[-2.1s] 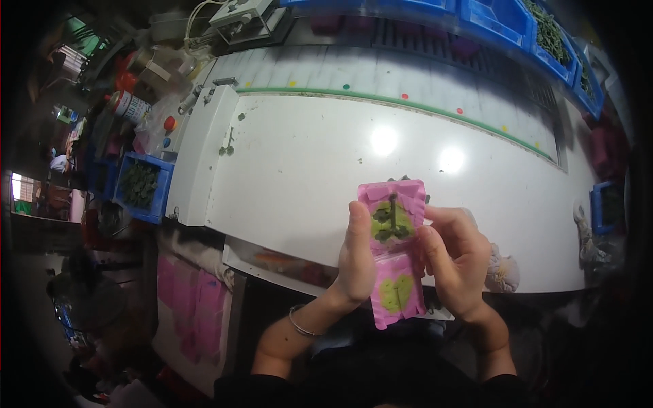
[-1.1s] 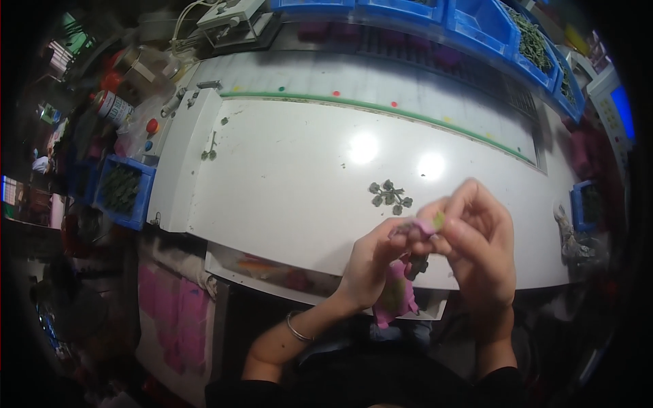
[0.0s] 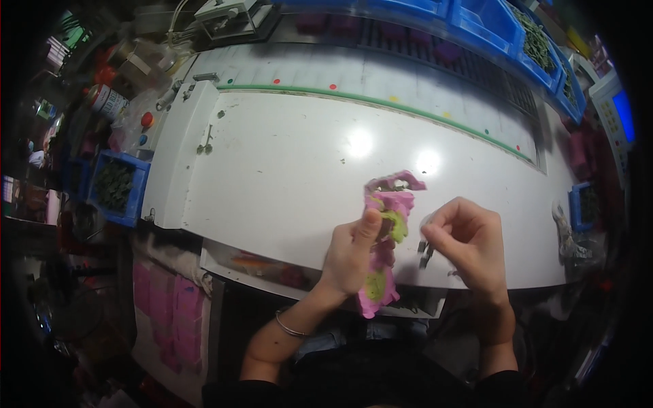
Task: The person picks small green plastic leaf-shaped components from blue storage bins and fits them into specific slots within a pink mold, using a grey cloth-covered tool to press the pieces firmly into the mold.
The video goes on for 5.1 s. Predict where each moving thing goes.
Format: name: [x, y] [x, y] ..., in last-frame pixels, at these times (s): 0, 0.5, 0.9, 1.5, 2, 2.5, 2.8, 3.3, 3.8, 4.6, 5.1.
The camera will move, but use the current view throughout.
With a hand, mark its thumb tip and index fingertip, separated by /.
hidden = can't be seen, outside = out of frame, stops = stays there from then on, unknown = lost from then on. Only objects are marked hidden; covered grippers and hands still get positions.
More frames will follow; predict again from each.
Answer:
pink hinged mold: [386, 245] [389, 269] [406, 290] [388, 238] [395, 250] [387, 226] [391, 229] [395, 234] [396, 243] [406, 276] [408, 280]
green plastic three-leaf sprig: [424, 251] [417, 208] stops
grey cloth-covered pressing tool: [488, 269] [488, 269] [488, 269] [446, 219] [415, 228] [421, 250] [406, 258] [432, 217] [423, 228] [477, 235] [477, 235]
left hand: [370, 206]/[398, 235] [373, 220]/[413, 226] [362, 257]/[416, 195] [355, 188]/[402, 214] [370, 199]/[411, 219] [354, 178]/[357, 152] [367, 188]/[396, 185] [366, 183]/[407, 200] [361, 184]/[409, 195] [426, 240]/[430, 270] [419, 232]/[437, 241]
right hand: [423, 228]/[431, 229] [445, 166]/[444, 161] [384, 242]/[374, 235] [451, 246]/[443, 207] [429, 251]/[413, 216] [441, 270]/[426, 234] [428, 282]/[404, 249] [441, 238]/[435, 211] [426, 249]/[416, 225] [427, 240]/[431, 228] [438, 235]/[433, 220]

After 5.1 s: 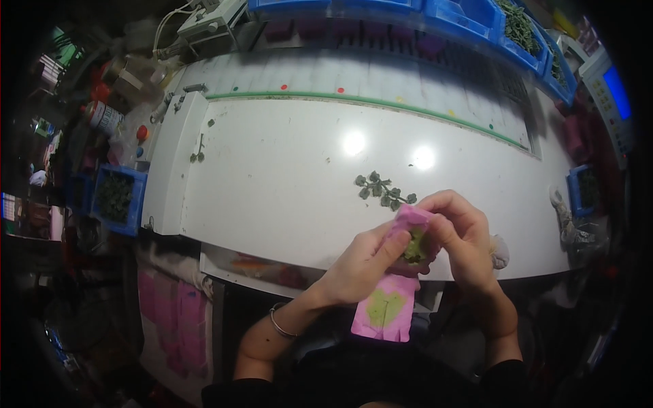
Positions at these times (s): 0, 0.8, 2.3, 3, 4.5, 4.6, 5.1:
pink hinged mold: [396, 273] [397, 261] [410, 266] [409, 245] [381, 193] [408, 183] [364, 202]
left hand: [402, 224]/[425, 233] [404, 240]/[409, 221] [410, 264]/[407, 208] [401, 234]/[409, 206] [380, 208]/[366, 166] [399, 194]/[395, 166] [344, 176]/[379, 203]
right hand: [422, 226]/[418, 211] [405, 254]/[406, 221] [410, 246]/[409, 214] [429, 271]/[434, 247] [394, 200]/[398, 177] [416, 194]/[418, 174] [388, 190]/[385, 168]

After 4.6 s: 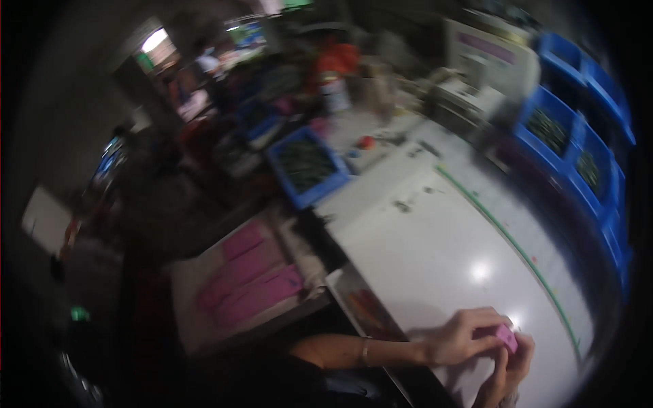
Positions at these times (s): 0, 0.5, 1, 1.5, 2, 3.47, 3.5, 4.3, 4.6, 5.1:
pink hinged mold: [504, 338] [471, 331] [434, 129] [440, 134] hidden hidden hidden hidden hidden hidden
green plastic three-leaf sprig: [491, 340] [491, 340] [491, 340] [491, 340] [491, 340] [491, 340] [491, 340] [491, 340] [496, 345] [492, 368]
left hand: [497, 343]/[507, 323] [479, 309]/[477, 338] [434, 140]/[422, 131] [438, 145]/[433, 129] outside outside [428, 402]/[427, 405] [440, 371]/[436, 377] [447, 367]/[446, 373] [474, 384]/[489, 358]
right hand: [502, 347]/[512, 335] [491, 335]/[498, 317] [475, 341]/[474, 333] [467, 341]/[467, 332] [488, 342]/[487, 331] [517, 396]/[512, 386] [517, 368]/[513, 359] [484, 346]/[495, 330] [489, 348]/[498, 334] [491, 382]/[504, 374]

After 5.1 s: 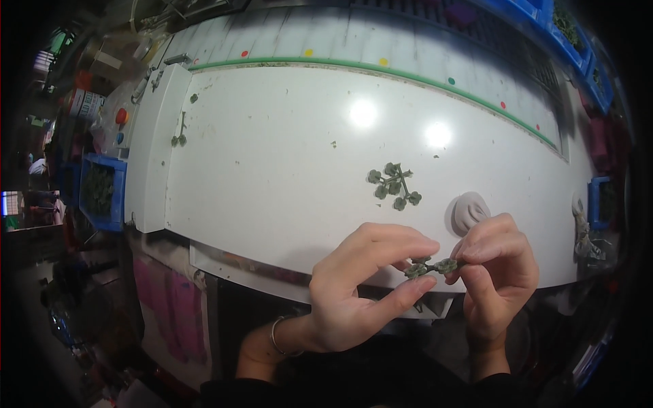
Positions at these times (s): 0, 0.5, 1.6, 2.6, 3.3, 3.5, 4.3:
green plastic three-leaf sprig: [433, 268] [430, 270] [431, 274] [435, 270] [434, 278] [437, 261] [411, 246]
left hand: [427, 287]/[424, 239] [422, 283]/[426, 253] [410, 271]/[426, 254] [416, 270]/[433, 253] [408, 272]/[416, 246] [404, 277]/[410, 250] [418, 272]/[423, 248]
right hand: [457, 269]/[469, 252] [453, 274]/[467, 260] [437, 293]/[465, 284] [452, 292]/[470, 283] [467, 290]/[476, 282] [469, 272]/[478, 255] [438, 269]/[450, 255]

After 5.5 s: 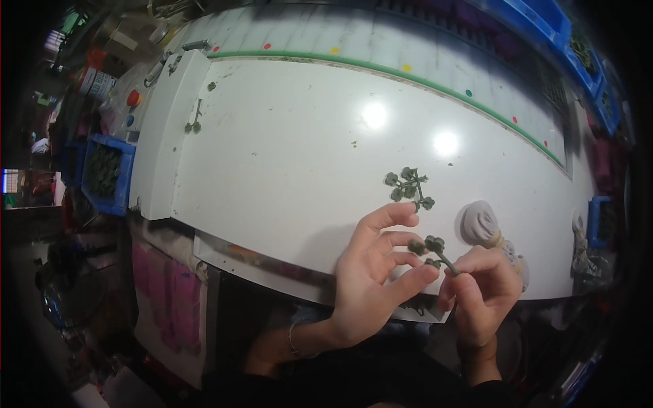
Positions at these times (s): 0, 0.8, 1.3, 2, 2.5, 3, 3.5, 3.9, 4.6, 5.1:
green plastic three-leaf sprig: [434, 254] [439, 269] [422, 264] [252, 220] [268, 227] [300, 243] [327, 260] [325, 261] [312, 262] [309, 257]
small thin metal blade: hidden hidden hidden hidden hidden hidden [353, 296] [354, 289] [348, 292] [340, 289]
left hand: [431, 264]/[415, 211] [400, 269]/[418, 236] [397, 269]/[396, 256] [250, 236]/[254, 222] [264, 248]/[268, 231] [291, 262]/[298, 261] [317, 283]/[324, 286] [313, 279]/[330, 287] [300, 280]/[317, 288] [305, 279]/[310, 279]
right hand: [450, 281]/[457, 265] [475, 273]/[459, 281] [458, 267]/[453, 270] [309, 283]/[299, 267] [301, 278]/[296, 272] [341, 295]/[336, 283] [364, 299]/[364, 281] [360, 300]/[359, 282] [359, 302]/[346, 286] [354, 298]/[338, 280]

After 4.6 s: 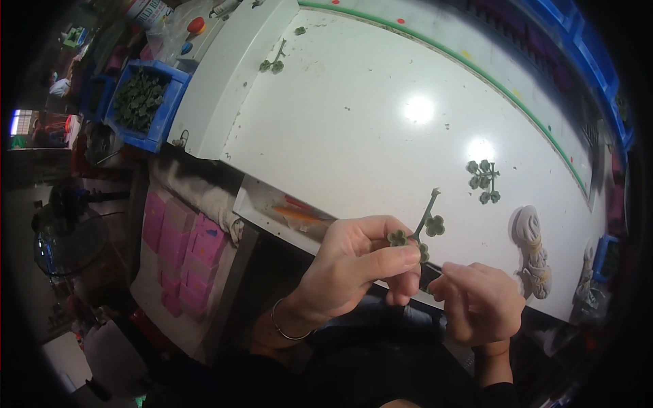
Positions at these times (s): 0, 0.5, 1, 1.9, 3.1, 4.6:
green plastic three-leaf sprig: [419, 231] [407, 226] [413, 228] [419, 237] [420, 248] [393, 184]
left hand: [407, 247]/[416, 259] [402, 248]/[401, 249] [405, 250]/[408, 252] [407, 261]/[409, 256] [411, 271]/[405, 265] [380, 207]/[377, 190]
right hand: [437, 279]/[443, 259] [433, 275]/[440, 252] [437, 275]/[441, 256] [450, 277]/[449, 261] [444, 289]/[447, 267] [414, 246]/[407, 227]

